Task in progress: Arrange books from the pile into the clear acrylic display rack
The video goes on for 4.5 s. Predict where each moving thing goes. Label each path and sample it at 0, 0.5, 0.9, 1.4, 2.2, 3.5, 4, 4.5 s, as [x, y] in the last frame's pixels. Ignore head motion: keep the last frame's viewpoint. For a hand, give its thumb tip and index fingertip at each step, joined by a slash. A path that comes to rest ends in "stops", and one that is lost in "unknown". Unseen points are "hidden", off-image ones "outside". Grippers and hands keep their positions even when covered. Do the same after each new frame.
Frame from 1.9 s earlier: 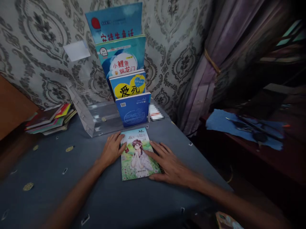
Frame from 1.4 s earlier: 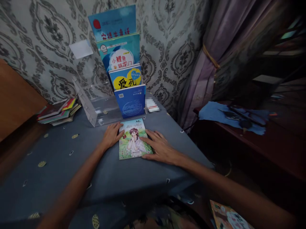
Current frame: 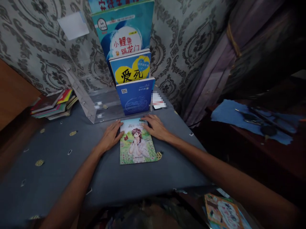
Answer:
light green book with girl on cover: [137, 141] [127, 149] [126, 148] [127, 148] [132, 143] [133, 143] [132, 145] [132, 145]
left hand: [123, 132]/[124, 124] [137, 139]/[134, 135] [144, 144]/[143, 139] [145, 145]/[144, 138] [126, 138]/[124, 134] [137, 157]/[140, 151] [124, 133]/[123, 125] [121, 130]/[120, 125]
right hand: [142, 124]/[140, 119] [147, 120]/[146, 126] [150, 118]/[150, 124] [153, 116]/[150, 123] [147, 126]/[140, 120] [142, 141]/[142, 142] [142, 139]/[139, 136] [142, 137]/[138, 131]

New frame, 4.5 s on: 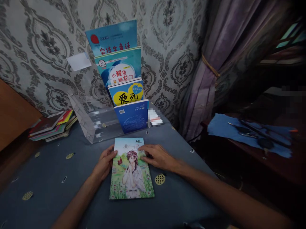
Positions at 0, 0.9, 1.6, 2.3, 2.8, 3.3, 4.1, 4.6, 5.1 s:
light green book with girl on cover: [131, 167] [132, 163] [139, 153] [133, 122] [131, 104] [130, 110] [131, 117] stops
left hand: [119, 151]/[118, 145] [119, 150]/[119, 141] [126, 148]/[127, 138] [121, 123]/[122, 116] [118, 111]/[114, 114] [118, 114]/[115, 117] [120, 119]/[118, 118] stops
right hand: [141, 157]/[137, 150] [140, 153]/[138, 152] [145, 141]/[146, 142] [147, 116]/[145, 118] [142, 101]/[141, 102] [142, 108]/[141, 108] [145, 110]/[145, 106] [145, 110]/[144, 110] [145, 109]/[144, 109]

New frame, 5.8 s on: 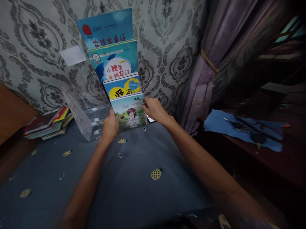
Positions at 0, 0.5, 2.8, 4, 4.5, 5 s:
book with brown back and blue front: [42, 122] [42, 122] hidden [43, 122] [47, 133] [66, 152]
right hand: [143, 105]/[142, 105] [142, 108]/[141, 105] [105, 176]/[112, 178] [106, 172]/[112, 176] stops

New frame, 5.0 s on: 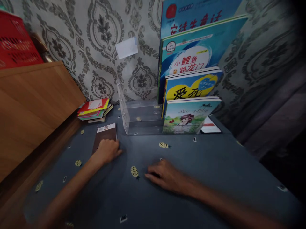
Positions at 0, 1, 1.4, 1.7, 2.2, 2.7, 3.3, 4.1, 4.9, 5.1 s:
book with brown back and blue front: [105, 139] [116, 163] [141, 183] [166, 186] [178, 178] [175, 178] [169, 177] [163, 169] [167, 174] [165, 172]
left hand: [118, 145]/[115, 143] [117, 144]/[116, 140] [136, 156]/[137, 148] [155, 155]/[158, 149] [160, 149]/[165, 144] [162, 149]/[168, 146] [198, 184]/[186, 157] [188, 176]/[182, 167] [179, 157]/[178, 151] [174, 154]/[174, 146]
right hand: [146, 175]/[153, 182] [146, 172]/[154, 180] [157, 172]/[151, 167] [172, 168]/[165, 161] [187, 154]/[180, 147] [193, 148]/[187, 145] [196, 144]/[199, 155] [196, 145]/[187, 145] [193, 150]/[194, 161] [193, 151]/[195, 163]

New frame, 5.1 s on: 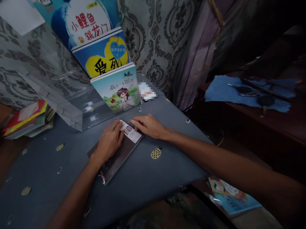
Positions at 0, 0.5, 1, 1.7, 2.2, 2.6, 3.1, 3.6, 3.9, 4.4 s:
book with brown back and blue front: [116, 149] [116, 150] [115, 149] [114, 153] [125, 139] [125, 134] stops
left hand: [123, 130]/[124, 122] [125, 134]/[132, 128] [132, 142]/[144, 138] [111, 138]/[114, 131] [108, 130]/[109, 126] [107, 126]/[109, 123] [129, 142]/[131, 137] [139, 150]/[138, 141] stops
right hand: [131, 121]/[136, 130] [131, 120]/[135, 129] [131, 120]/[135, 129] [130, 135]/[130, 135] [130, 124]/[124, 117] [130, 120]/[124, 114] [133, 124]/[128, 120] [134, 132]/[130, 135] [135, 130]/[129, 131] [135, 131]/[130, 131]

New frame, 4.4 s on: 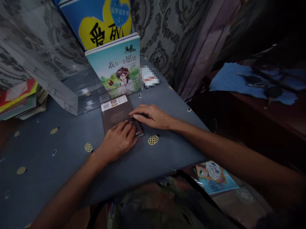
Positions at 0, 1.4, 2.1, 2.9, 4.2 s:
book with brown back and blue front: [120, 120] [121, 123] [121, 123] [119, 121] [126, 126]
left hand: [137, 136]/[136, 128] [128, 108]/[128, 100] [129, 113]/[129, 102] [135, 137]/[131, 117] [106, 115]/[107, 110]
right hand: [133, 116]/[128, 117] [136, 138]/[126, 109] [140, 139]/[126, 112] [139, 136]/[125, 113] [134, 119]/[129, 104]

